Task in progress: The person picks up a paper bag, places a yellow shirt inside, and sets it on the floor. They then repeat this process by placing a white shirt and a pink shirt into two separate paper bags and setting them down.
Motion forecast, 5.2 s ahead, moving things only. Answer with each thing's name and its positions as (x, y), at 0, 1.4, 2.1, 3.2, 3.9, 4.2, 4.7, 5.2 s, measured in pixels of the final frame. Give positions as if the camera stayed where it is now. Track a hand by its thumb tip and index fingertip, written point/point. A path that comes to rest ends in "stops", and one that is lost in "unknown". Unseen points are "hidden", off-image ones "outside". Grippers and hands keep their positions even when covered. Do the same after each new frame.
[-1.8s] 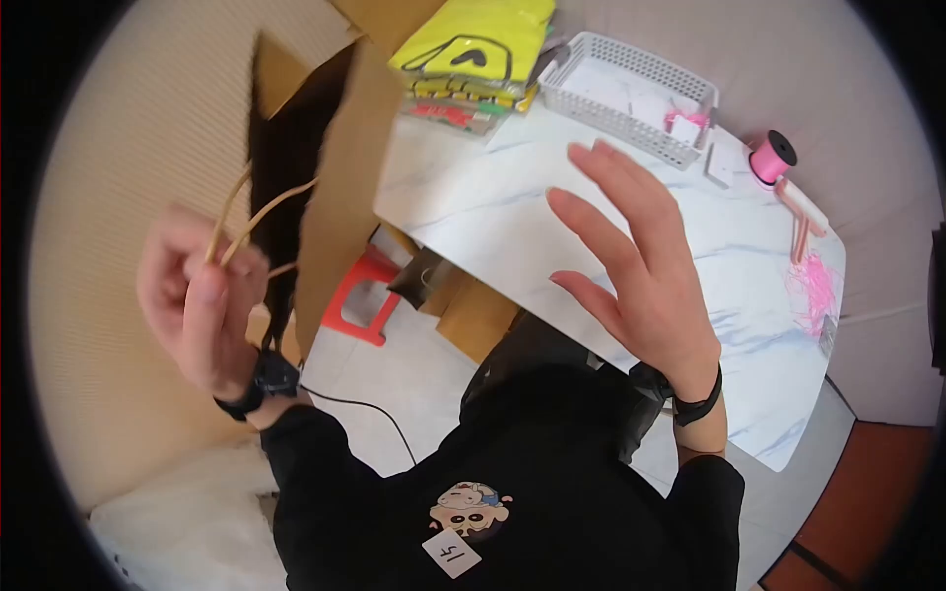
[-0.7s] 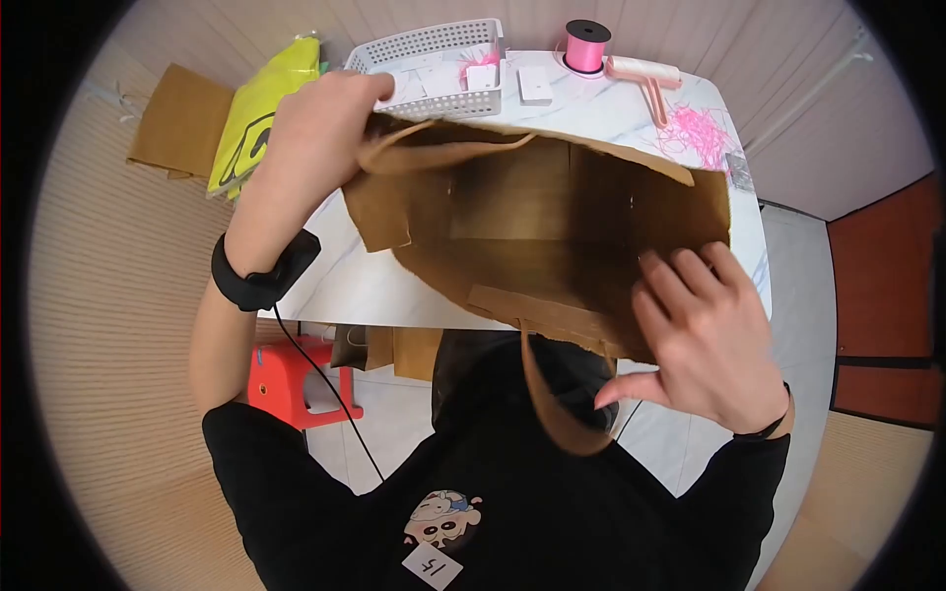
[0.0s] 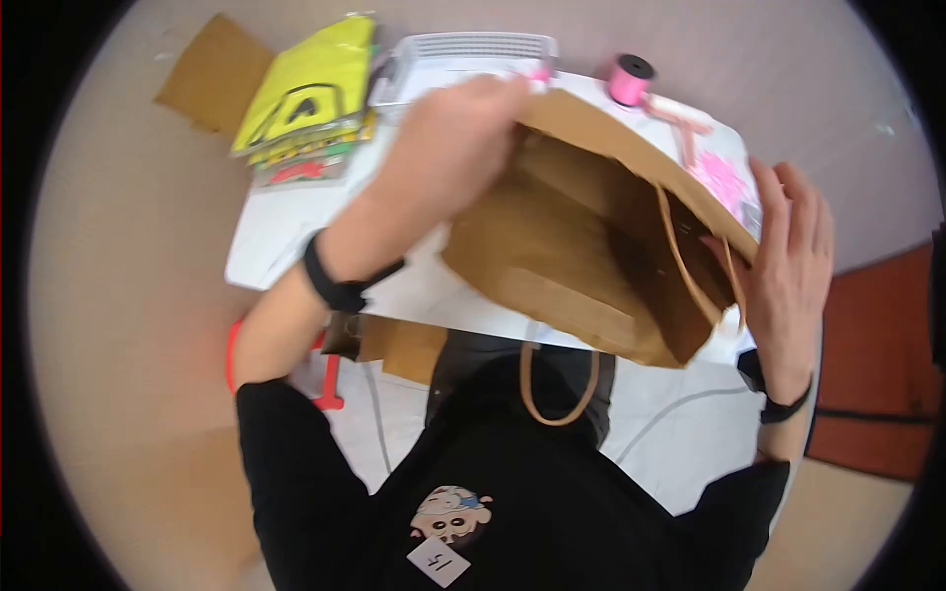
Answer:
brown paper bag: (599, 229) (624, 214) (608, 197) (644, 229) (641, 243) (611, 252) (598, 244) (582, 246)
yellow shirt in plastic wrap: (307, 89) (320, 149) (381, 233) (282, 242) (564, 317) (573, 300) (524, 324) (524, 324)
left hand: (499, 120)/(521, 99) (319, 232)/(324, 233) (326, 159)/(314, 147) (178, 298)/(179, 258) (510, 351)/(505, 317) (567, 324)/(579, 295) (467, 346)/(461, 334) (481, 341)/(487, 346)
right hand: (740, 227)/(759, 162) (693, 193)/(715, 197) (683, 196)/(709, 197) (710, 153)/(710, 153) (655, 201)/(665, 200) (631, 217)/(641, 210) (592, 272)/(591, 260) (571, 288)/(557, 266)

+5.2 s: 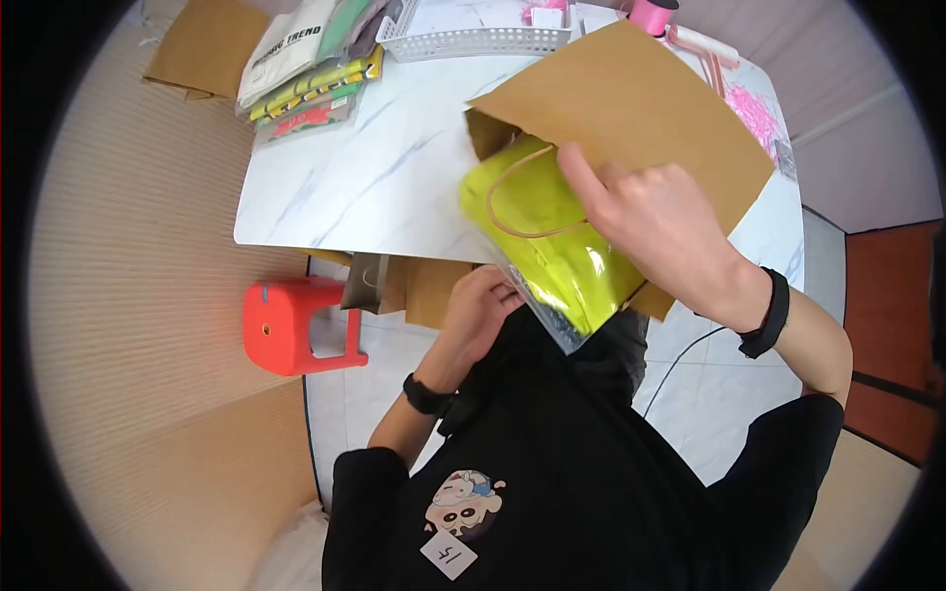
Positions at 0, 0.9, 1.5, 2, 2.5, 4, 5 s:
brown paper bag: (621, 148) (251, 446) (298, 405) (348, 393) (351, 381) (336, 393) (336, 393)
dark brown paper bag: (371, 282) (371, 282) (371, 282) (371, 282) (371, 282) (190, 376) (624, 106)
yellow shirt in plastic wrap: (550, 239) (165, 437) (246, 407) (318, 392) (340, 369) (349, 386) (349, 386)
right hand: (614, 191)/(595, 162) (153, 360)/(126, 336) (432, 176)/(400, 129) (449, 208)/(444, 197) (443, 220)/(435, 208) (406, 162)/(399, 130) unknown

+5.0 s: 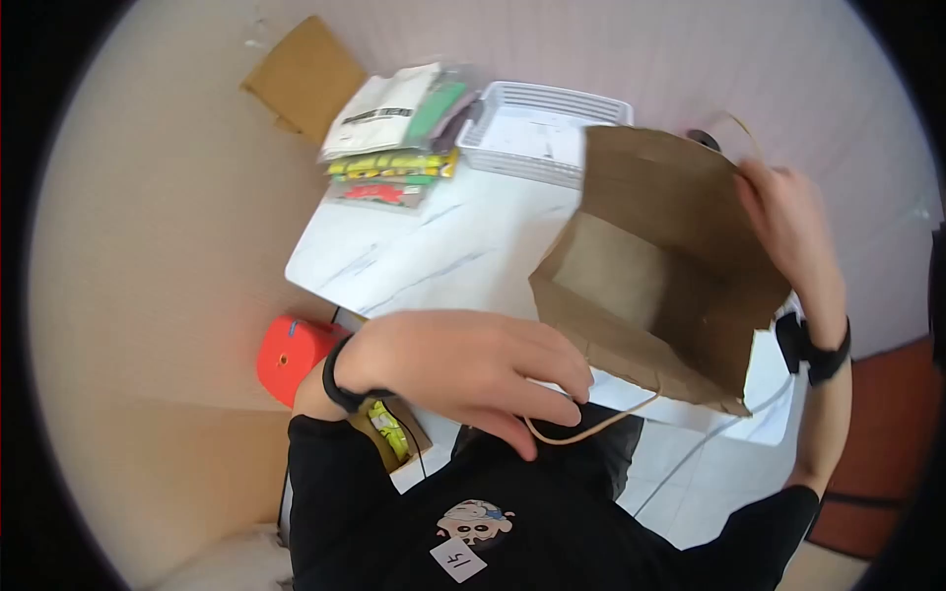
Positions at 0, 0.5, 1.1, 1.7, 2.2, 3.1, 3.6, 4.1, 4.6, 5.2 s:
dark brown paper bag: (662, 269) (654, 203) (647, 212) (643, 216) (635, 209) (684, 209) (662, 193) (662, 214) (648, 230) (619, 247)
white shirt in plastic wrap: (381, 112) (385, 111) (386, 128) (433, 235) (443, 257) (523, 227) (617, 201) (601, 233) (599, 283) (620, 267)
left hand: (529, 446)/(579, 397) (370, 135)/(375, 145) (376, 157)/(378, 164) (389, 197)/(378, 183) (405, 228)/(402, 219) (441, 297)/(453, 240) (600, 216)/(585, 195) (572, 222)/(583, 213) (567, 266)/(580, 262) (607, 302)/(614, 279)
right hand: (746, 179)/(749, 175) (746, 177)/(745, 172) (734, 164)/(731, 153) (735, 164)/(732, 153) (732, 185)/(730, 170) (732, 183)/(737, 197) (706, 182)/(708, 162) (721, 185)/(721, 164) (722, 190)/(709, 158) (700, 212)/(690, 178)

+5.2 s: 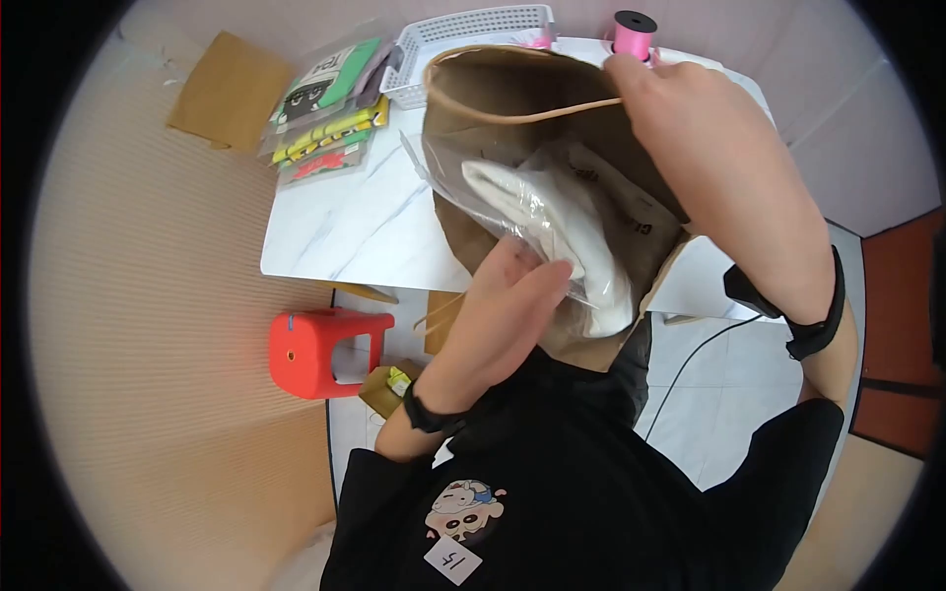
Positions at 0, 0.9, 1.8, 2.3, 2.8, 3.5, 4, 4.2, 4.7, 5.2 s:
dark brown paper bag: (554, 199) (422, 422) (312, 479) (390, 406) (370, 343) (380, 338) stops
torn brown paper bag: (449, 343) (449, 343) (449, 343) (449, 343) (449, 343) (444, 361) (433, 379) (427, 388) (410, 416) (273, 369)
white shirt in plastic wrap: (554, 236) (423, 487) (244, 489) (363, 395) hidden hidden hidden hidden (398, 334) (398, 334)
left hand: (563, 259)/(568, 224) (191, 391)/(269, 301) (203, 537)/(217, 533) (325, 400)/(336, 404) (347, 315)/(353, 315) (481, 349)/(477, 341) (475, 337)/(470, 334) (472, 360)/(468, 357) (347, 438)/(355, 437) unknown
right hand: (663, 124)/(638, 81) (457, 301)/(412, 278) (459, 310)/(371, 300) (604, 296)/(581, 271) (597, 300)/(588, 300) (600, 297)/(586, 295) (607, 301)/(599, 299) (601, 299)/(592, 296) (448, 383)/(421, 376) (377, 429)/(315, 305)

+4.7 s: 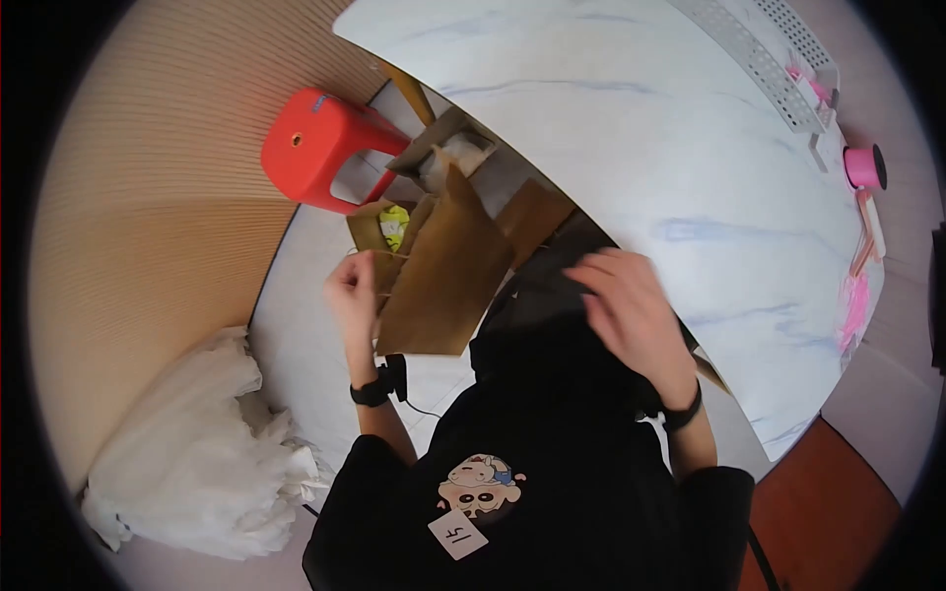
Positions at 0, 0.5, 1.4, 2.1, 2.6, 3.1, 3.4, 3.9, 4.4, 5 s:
torn brown paper bag: (443, 266) (524, 171) (811, 295) (811, 294) (865, 318) (845, 304) (876, 306) (882, 299) (882, 312) (843, 341)
green TEA shirt in plastic wrap: outside outside outside outside outside outside outside outside (579, 20) (592, 159)
right hand: (596, 296)/(584, 273) (735, 411)/(910, 371) (733, 413)/(793, 357) (753, 310)/(765, 298) (908, 341)/(918, 337) unknown

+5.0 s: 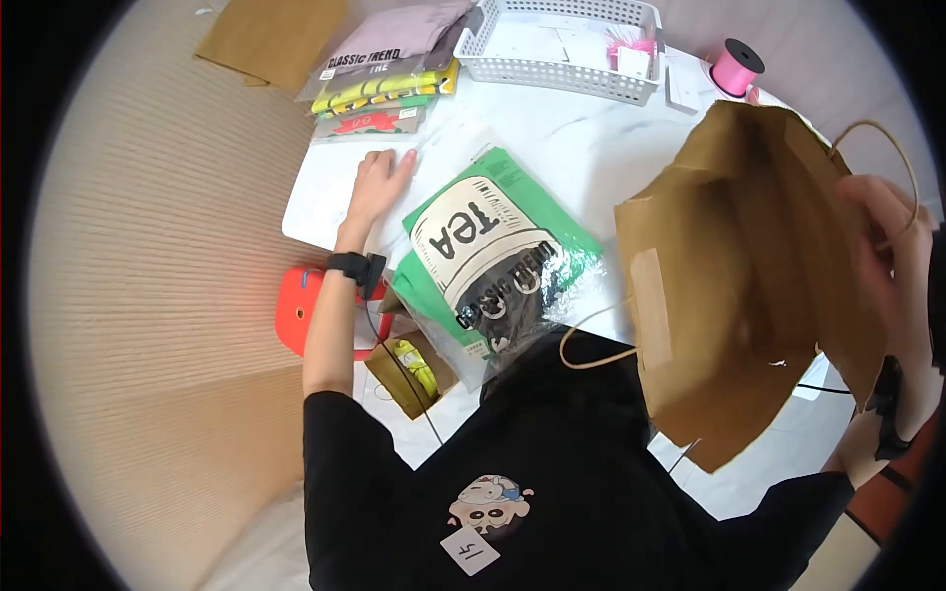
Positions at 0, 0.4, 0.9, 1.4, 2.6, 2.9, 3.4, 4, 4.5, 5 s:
torn brown paper bag: (742, 281) (740, 252) (764, 229) (800, 285) (729, 305) (729, 281) (739, 311) (345, 385) (419, 439) (508, 363)
green TEA shirt in plastic wrap: (488, 259) (491, 266) (495, 287) (354, 257) (625, 277) (625, 277) (658, 248) (234, 220) (380, 332) (519, 313)
left hand: (413, 157)/(386, 142) (459, 219)/(415, 222) (440, 265)/(446, 254) (284, 283)/(296, 252) (562, 345)/(560, 337) (583, 354)/(589, 353) (634, 296)/(651, 286) unknown
right hand: (871, 241)/(852, 190) (854, 189)/(846, 174) (841, 156)/(827, 145) (886, 203)/(867, 198) (670, 324)/(665, 320) (679, 335)/(676, 334) (684, 325)/(682, 315) (747, 297)/(740, 274) (708, 292)/(704, 272) (706, 281)/(704, 269)

